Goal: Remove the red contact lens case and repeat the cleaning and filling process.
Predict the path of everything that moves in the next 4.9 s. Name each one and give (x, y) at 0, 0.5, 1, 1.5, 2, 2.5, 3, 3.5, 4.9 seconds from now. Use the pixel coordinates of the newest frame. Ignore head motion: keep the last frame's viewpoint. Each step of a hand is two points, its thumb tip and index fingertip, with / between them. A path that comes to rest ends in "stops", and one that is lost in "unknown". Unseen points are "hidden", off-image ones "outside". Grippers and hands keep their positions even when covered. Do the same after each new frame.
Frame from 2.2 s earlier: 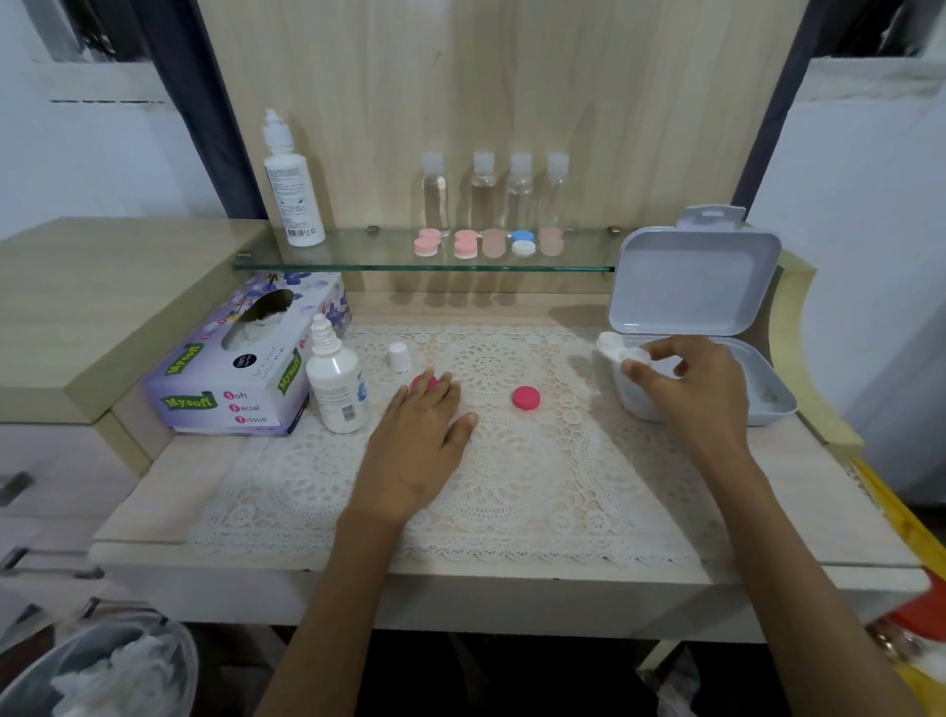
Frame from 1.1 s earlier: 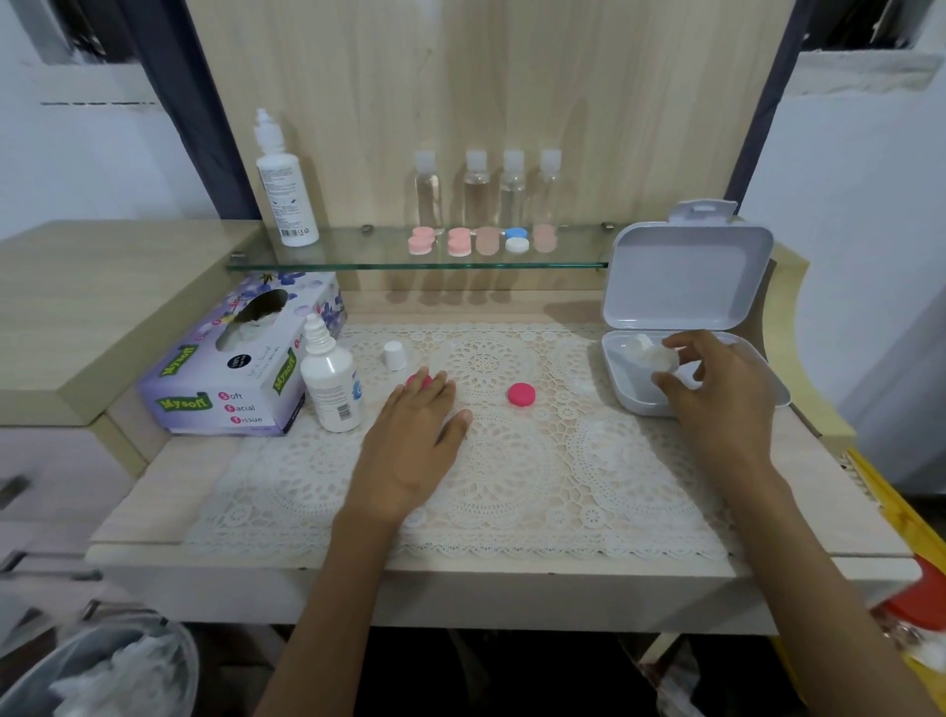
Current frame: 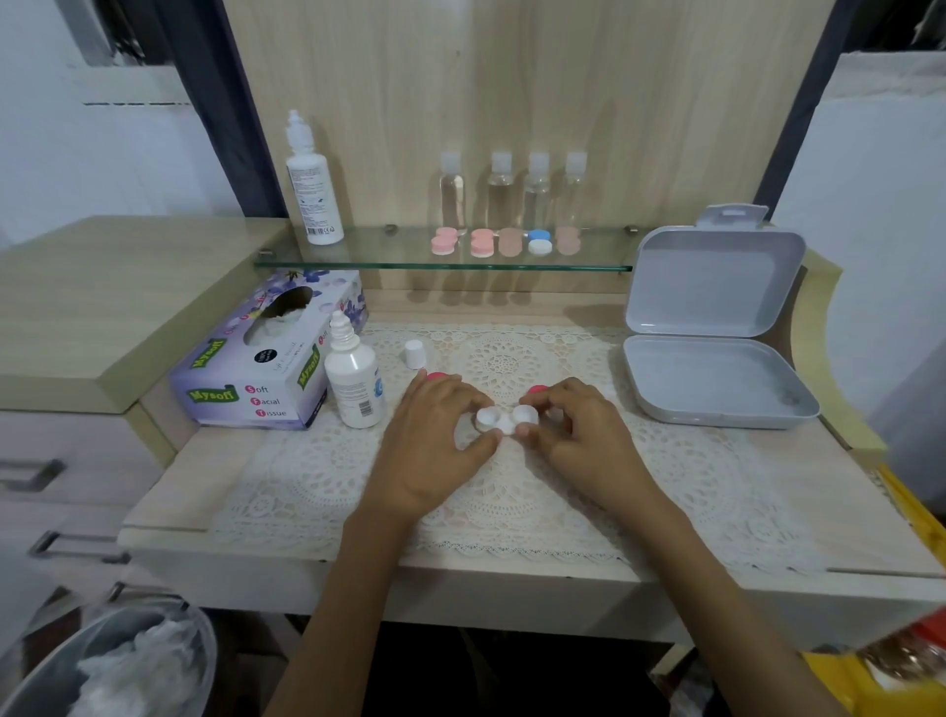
white facial tissue: (278, 324) (278, 324) (274, 310) (270, 296) (267, 284) (376, 283) (489, 407) (479, 424) (472, 421)
left hand: (501, 426)/(492, 414) (418, 323)/(438, 298) (281, 321)/(292, 317) (282, 317)/(291, 318) (225, 255)/(229, 252) (339, 263)/(352, 236) (479, 406)/(493, 392) (491, 419)/(493, 417) (486, 414)/(484, 418)

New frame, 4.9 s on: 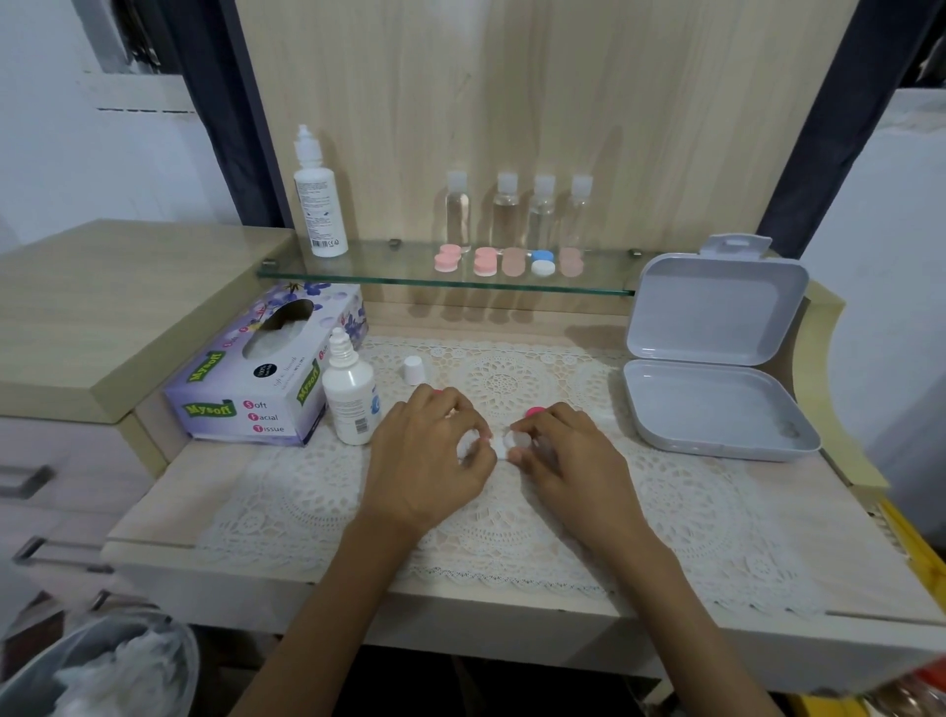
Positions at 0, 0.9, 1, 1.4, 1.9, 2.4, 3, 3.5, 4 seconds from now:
white facial tissue: (469, 442) (464, 432) (484, 429) (475, 446) (475, 434) (463, 439) (504, 438) (481, 454) (481, 458)
left hand: (483, 436)/(481, 439) (463, 410)/(479, 406) (479, 419)/(496, 414) (501, 442)/(498, 427) (497, 437)/(480, 414) (498, 437)/(466, 429) (487, 433)/(502, 409) (498, 449)/(503, 442) (499, 457)/(495, 457)
right hand: (509, 444)/(511, 429) (513, 448)/(506, 432) (516, 449)/(508, 432) (516, 447)/(512, 431) (529, 444)/(516, 431) (522, 440)/(516, 431) (519, 440)/(520, 431) (510, 445)/(518, 438) (512, 450)/(516, 439)

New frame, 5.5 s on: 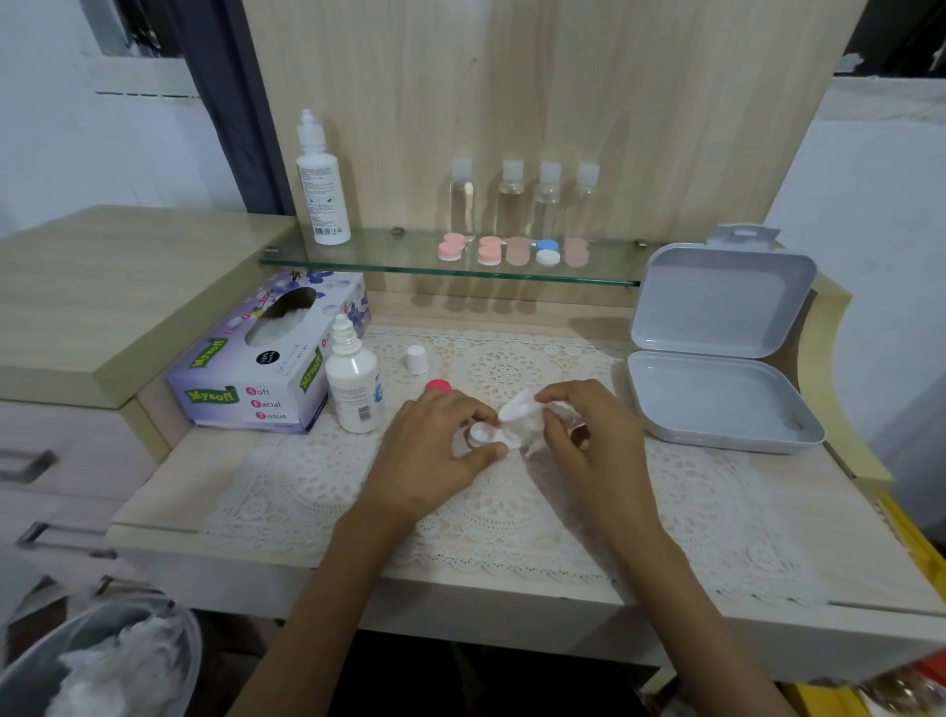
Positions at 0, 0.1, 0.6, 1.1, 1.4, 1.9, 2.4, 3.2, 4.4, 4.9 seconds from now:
white facial tissue: (528, 417) (517, 424) (503, 431) (502, 432) (505, 434) (501, 430) (504, 432) (534, 441) (538, 433) (519, 439)
left hand: (509, 445)/(497, 423) (507, 442)/(495, 422) (503, 446)/(500, 416) (502, 448)/(500, 414) (503, 449)/(503, 416) (506, 448)/(502, 417) (506, 448)/(504, 418) (506, 439)/(509, 406) (508, 452)/(509, 424) (504, 452)/(505, 420)
right hand: (550, 411)/(537, 399) (535, 425)/(518, 414) (509, 438)/(513, 428) (511, 441)/(509, 428) (513, 442)/(515, 435) (513, 433)/(512, 432) (516, 433)/(520, 438) (528, 401)/(511, 437) (531, 424)/(526, 422) (514, 441)/(512, 443)

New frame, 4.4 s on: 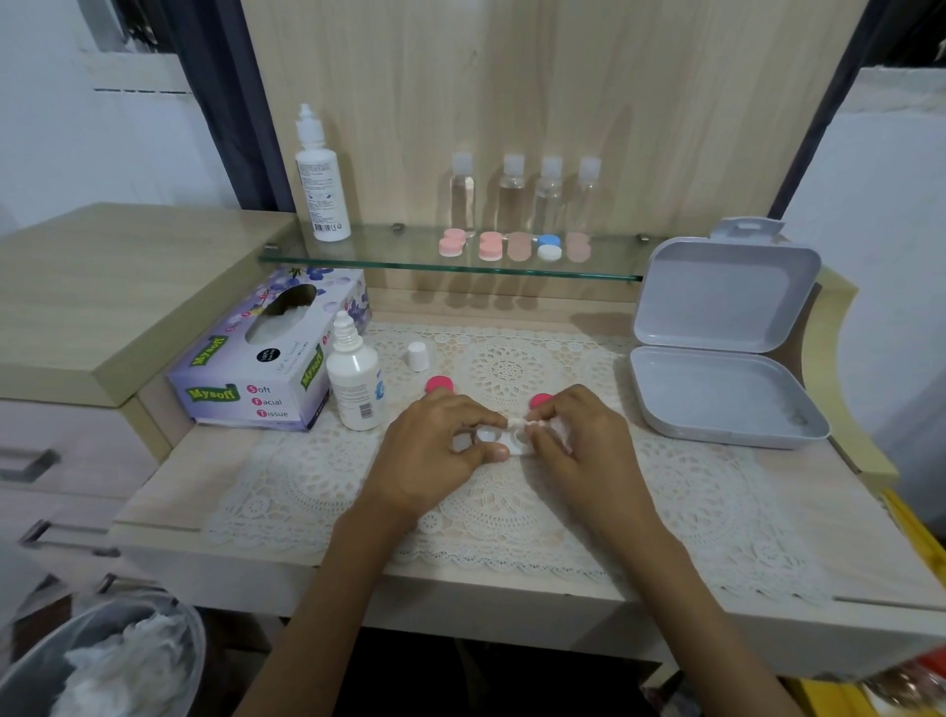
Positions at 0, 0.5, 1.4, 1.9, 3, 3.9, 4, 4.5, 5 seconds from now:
white facial tissue: (541, 429) (522, 435) (531, 422) (344, 462) (69, 692) hidden hidden hidden hidden
left hand: (511, 448)/(512, 420) (506, 448)/(507, 416) (487, 443)/(488, 398) (283, 493)/(298, 476) outside/(21, 703) (6, 562)/(35, 530) (53, 516)/(79, 487) (426, 432)/(441, 408) (488, 438)/(500, 413)
right hand: (533, 420)/(529, 418) (517, 438)/(515, 439) (531, 422)/(539, 405) (330, 468)/(340, 451) (85, 683)/(86, 677) (27, 597)/outside (101, 554)/(64, 552) (452, 433)/(438, 417) (507, 444)/(512, 414)

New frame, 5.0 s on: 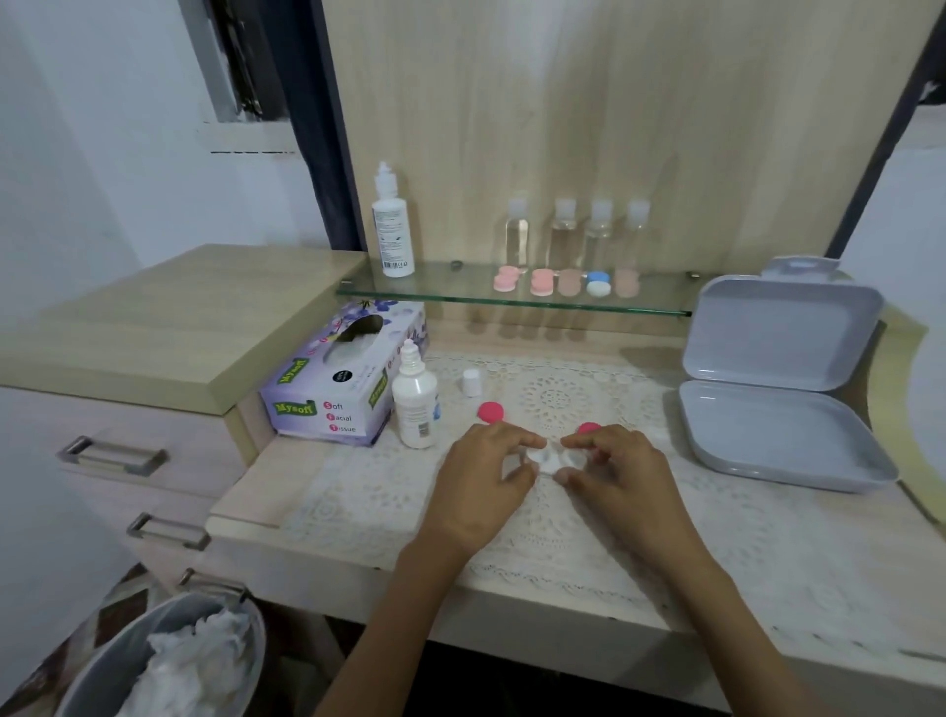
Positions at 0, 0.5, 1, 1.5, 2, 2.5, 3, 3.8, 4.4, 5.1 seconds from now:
short white solution bottle: (415, 402) (414, 398) (440, 401) (468, 443) (469, 439) (471, 436) (471, 437) (469, 441) (481, 432) (516, 433)
left hand: (535, 462)/(547, 439) (430, 409)/(381, 361) (465, 421)/(446, 382) (472, 466)/(482, 407) (471, 460)/(491, 408) (471, 447)/(486, 406) (470, 452)/(480, 415) (471, 459)/(488, 399) (484, 456)/(493, 393) (502, 437)/(524, 404)

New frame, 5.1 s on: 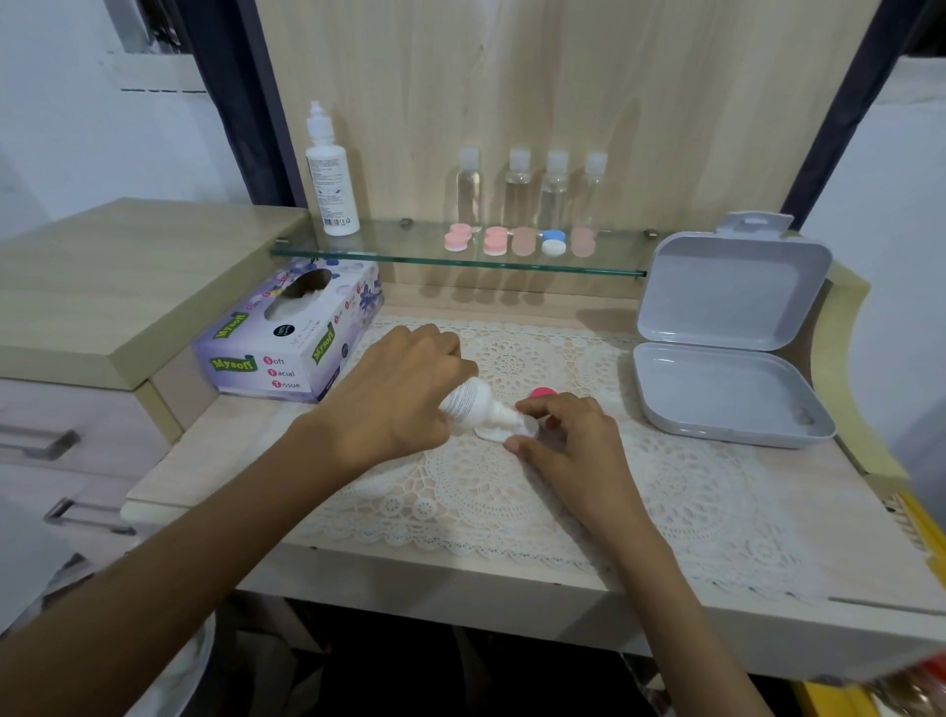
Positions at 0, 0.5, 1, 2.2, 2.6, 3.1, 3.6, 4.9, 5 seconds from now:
short white solution bottle: (464, 401) (465, 399) (465, 400) (318, 387) stops
red lens case cap: (440, 378) (440, 378) (440, 378) (440, 378) (440, 378) (440, 378) (440, 378) (485, 417) (486, 419)
left hand: (449, 405)/(474, 370) (450, 401)/(469, 378) (452, 399)/(471, 372) (347, 392)/(308, 364) (348, 397)/(306, 360) (331, 393)/(265, 334) (440, 384)/(443, 346) (501, 428)/(502, 401) (501, 428)/(503, 403)

